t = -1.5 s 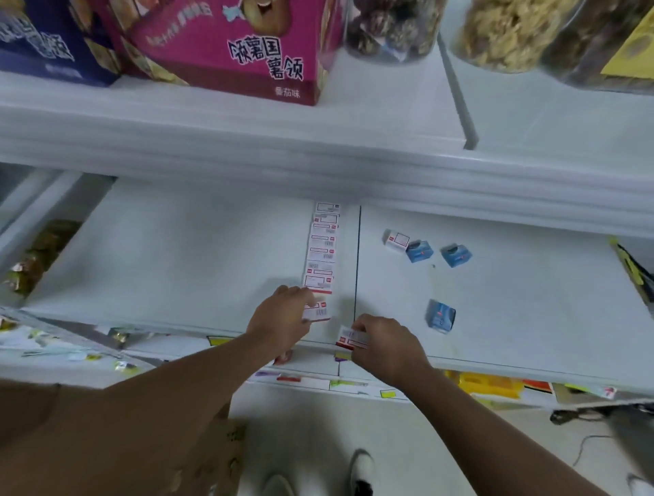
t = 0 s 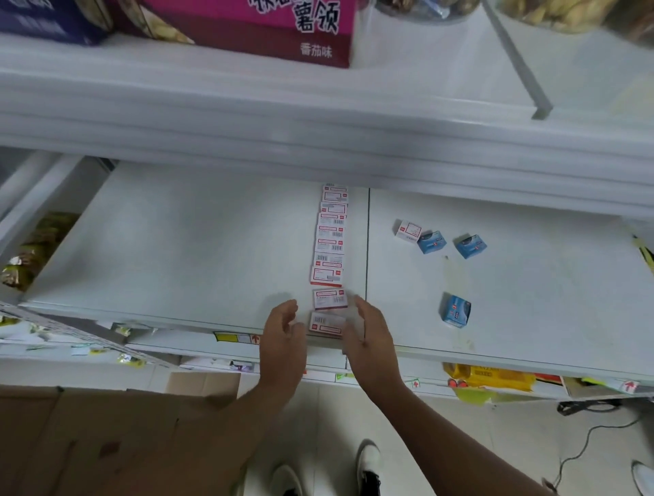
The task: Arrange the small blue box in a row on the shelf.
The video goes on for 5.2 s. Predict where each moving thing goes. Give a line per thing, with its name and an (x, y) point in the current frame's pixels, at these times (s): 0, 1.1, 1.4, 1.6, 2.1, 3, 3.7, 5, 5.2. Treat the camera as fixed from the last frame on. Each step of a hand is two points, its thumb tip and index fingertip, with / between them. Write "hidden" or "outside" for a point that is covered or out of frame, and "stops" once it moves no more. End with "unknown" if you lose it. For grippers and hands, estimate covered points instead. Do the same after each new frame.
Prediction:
small white and red box: (330, 299) (325, 285) (324, 280) (325, 279) stops
small white and red box: (328, 323) (325, 301) (325, 295) stops
left hand: (299, 324)/(296, 303) (308, 282)/(309, 272) (309, 276)/(312, 268) (306, 278)/(307, 268) (313, 287)/(305, 272) (429, 304)/(411, 277) (484, 381)/(466, 344) (506, 346)/(474, 322) (489, 327)/(465, 304)
right hand: (344, 315)/(345, 293) (339, 280)/(340, 265) (338, 274)/(336, 261) (340, 276)/(334, 262) (361, 284)/(366, 270) (474, 313)/(467, 285) (551, 422)/(551, 376) (569, 371)/(548, 333) (549, 352)/(532, 319)

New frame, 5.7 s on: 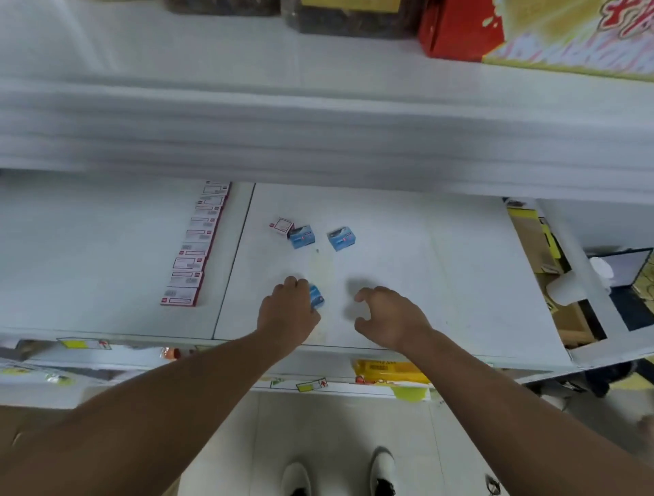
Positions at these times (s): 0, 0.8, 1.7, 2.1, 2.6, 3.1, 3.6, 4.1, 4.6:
small blue box: (315, 297) (298, 281) (269, 289) (259, 317) (251, 357) (228, 330) (211, 329) (208, 311) (244, 288)
small blue box: (341, 238) (339, 240) (341, 273) (331, 293) (316, 327) (292, 329) (270, 334) (268, 318) (273, 321)
left hand: (316, 306)/(304, 288) (297, 289)/(293, 271) (265, 300)/(262, 271) (255, 332)/(254, 304) (252, 381)/(247, 344) (225, 345)/(223, 316) (203, 339)/(213, 308) (203, 320)/(208, 294) (240, 292)/(248, 273)
right hand: (357, 318)/(357, 296) (349, 249)/(337, 238) (344, 284)/(335, 264) (339, 305)/(325, 284) (322, 342)/(309, 315) (294, 344)/(285, 318) (266, 348)/(264, 321) (268, 330)/(264, 309) (270, 330)/(269, 310)

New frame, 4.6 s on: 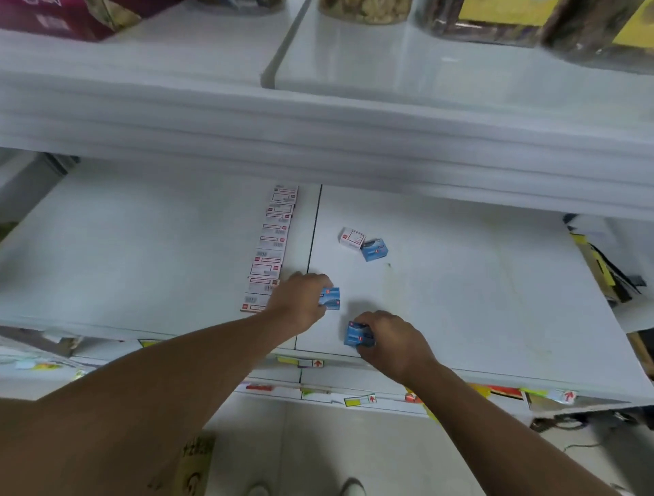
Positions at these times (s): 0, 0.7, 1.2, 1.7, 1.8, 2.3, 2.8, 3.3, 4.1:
small blue box: (329, 299) (329, 298) (329, 298) (329, 298) (328, 299) (327, 281) stops
small blue box: (358, 334) (334, 330) (328, 329) (328, 325) (327, 321) (327, 300) stops
left hand: (323, 302)/(331, 283) (295, 342)/(304, 313) (299, 348)/(297, 319) (304, 313)/(318, 305) (306, 307)/(320, 302) (307, 282)/(323, 281) (326, 281)/(317, 279) (326, 280)/(311, 256) (361, 360)/(339, 317)
right hand: (359, 343)/(354, 323) (337, 342)/(330, 317) (330, 337)/(336, 311) (340, 317)/(348, 304) (340, 314)/(347, 301) (339, 288)/(335, 279) (349, 296)/(349, 282) (369, 286)/(373, 273) (409, 374)/(414, 338)

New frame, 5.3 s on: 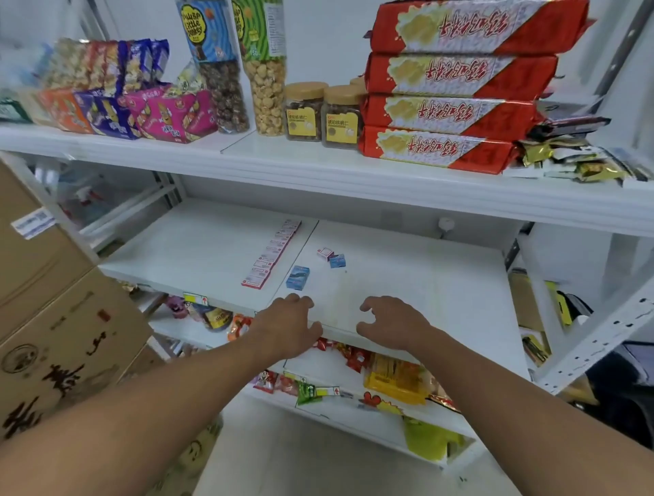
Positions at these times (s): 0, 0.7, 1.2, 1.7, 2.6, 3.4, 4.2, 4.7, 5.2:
small blue box: (337, 261) (337, 261) (337, 261) (337, 262) (348, 269) (331, 263) (287, 318) (269, 331) (300, 318)
small white and red box: (325, 254) (325, 254) (325, 254) (325, 254) (327, 256) (288, 264) (230, 341) (206, 335) (245, 312)
left hand: (321, 322)/(312, 299) (309, 280)/(307, 268) (305, 278)/(304, 267) (315, 268)/(318, 262) (323, 259)/(328, 250) (285, 269)/(287, 257) (236, 348)/(229, 322) (206, 340)/(209, 317) (246, 318)/(251, 299)
right hand: (357, 323)/(362, 306) (346, 302)/(350, 290) (338, 290)/(340, 278) (337, 268)/(335, 253) (351, 273)/(349, 265) (331, 269)/(324, 256) (290, 329)/(281, 312) (266, 343)/(259, 327) (294, 328)/(292, 313)

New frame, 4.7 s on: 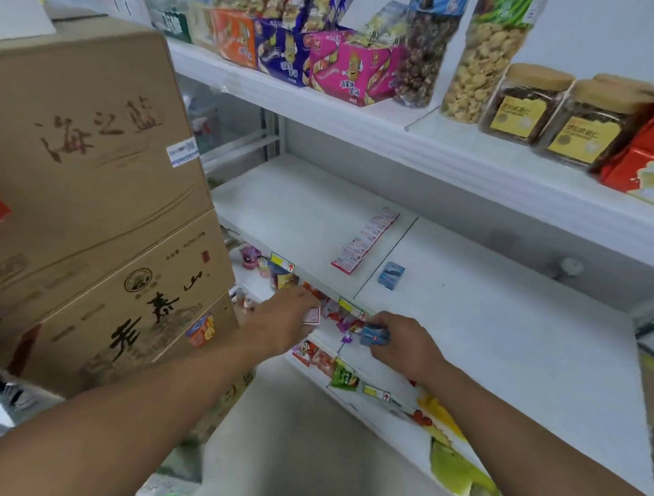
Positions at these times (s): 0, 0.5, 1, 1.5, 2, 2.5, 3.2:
small blue box: (374, 334) (408, 325) (427, 317) (423, 313) (398, 302) (376, 292) (381, 284)
small white and red box: (312, 316) (350, 302) (378, 294) (389, 293) stops
left hand: (314, 323)/(320, 299) (353, 312)/(360, 291) (380, 302)/(385, 290) (387, 298)/(393, 284) (364, 297)/(371, 286) (337, 313)/(345, 301) (368, 277)/(373, 275)
right hand: (374, 349)/(368, 328) (404, 342)/(403, 323) (417, 335)/(416, 316) (418, 333)/(418, 319) (395, 322)/(396, 307) (375, 308)/(378, 292) (400, 297)/(400, 299)

